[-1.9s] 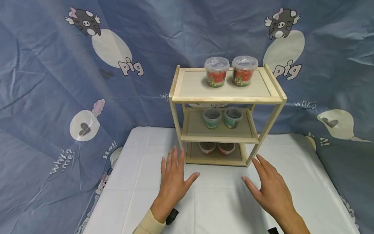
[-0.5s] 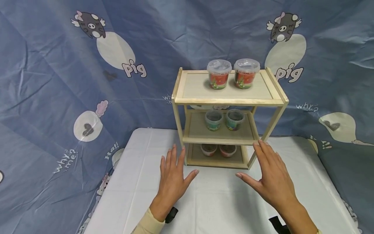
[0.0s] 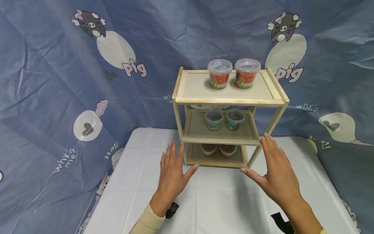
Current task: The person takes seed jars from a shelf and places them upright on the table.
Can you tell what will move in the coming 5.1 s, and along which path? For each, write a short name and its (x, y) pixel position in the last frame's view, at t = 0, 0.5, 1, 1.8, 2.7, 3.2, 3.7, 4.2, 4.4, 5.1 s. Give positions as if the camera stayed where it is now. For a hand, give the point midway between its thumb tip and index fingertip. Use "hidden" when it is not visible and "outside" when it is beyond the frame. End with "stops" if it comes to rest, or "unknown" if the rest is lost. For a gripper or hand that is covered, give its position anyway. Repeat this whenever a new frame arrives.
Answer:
left hand: (186, 155) (182, 151) (180, 148) (177, 142) (177, 135) (178, 134) (178, 132) (178, 130) (179, 129) (177, 125)
right hand: (248, 155) (251, 154) (254, 152) (264, 147) (269, 140) (274, 133) (279, 129) (281, 122) (278, 116) (281, 106)

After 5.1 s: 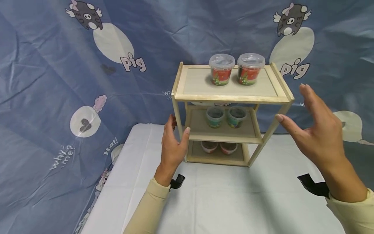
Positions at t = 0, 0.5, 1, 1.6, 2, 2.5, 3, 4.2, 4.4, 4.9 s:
left hand: (177, 122) (178, 121) (182, 118) (182, 116) (183, 116) (179, 116) (182, 120) (175, 127) (176, 129) (176, 130)
right hand: (286, 104) (284, 90) (274, 73) (258, 61) (251, 56) (244, 57) (246, 56) (246, 60) (246, 60) (253, 62)

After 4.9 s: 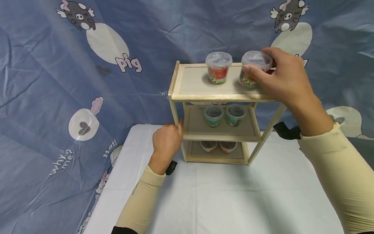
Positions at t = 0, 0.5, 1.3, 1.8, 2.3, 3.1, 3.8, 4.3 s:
clear lidded seed jar with red label: (255, 68) (278, 93) (286, 139) (287, 151) (288, 158) (284, 169) (280, 180) (279, 185)
right hand: (250, 60) (274, 87) (281, 136) (281, 148) (284, 155) (280, 165) (276, 176) (274, 180)

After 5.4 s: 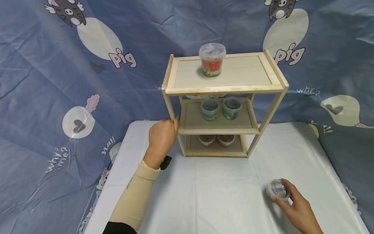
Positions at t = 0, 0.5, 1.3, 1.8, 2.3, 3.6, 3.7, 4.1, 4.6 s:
right hand: (273, 187) (273, 188) (275, 187) (272, 177) (272, 171) (280, 137) (283, 131) (282, 117) (277, 110)

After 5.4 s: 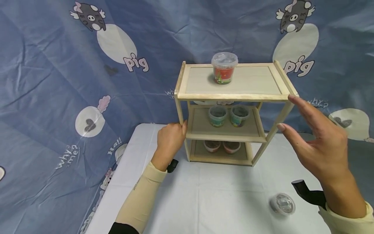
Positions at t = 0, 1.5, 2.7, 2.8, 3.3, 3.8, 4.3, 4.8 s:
right hand: (283, 114) (260, 94) (237, 71) (235, 69) (225, 62) (216, 63) (217, 60) (219, 58)

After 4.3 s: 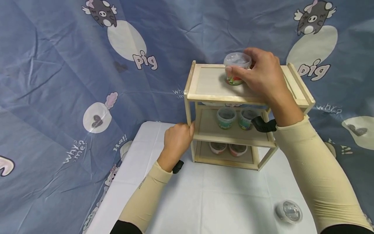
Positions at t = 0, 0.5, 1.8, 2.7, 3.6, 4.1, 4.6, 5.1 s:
clear lidded seed jar with red label: (237, 68) (238, 67) (253, 72) (275, 86) (293, 102) (291, 113) (289, 124) (283, 137)
right hand: (230, 60) (232, 59) (247, 68) (270, 81) (287, 100) (284, 111) (283, 124) (277, 136)

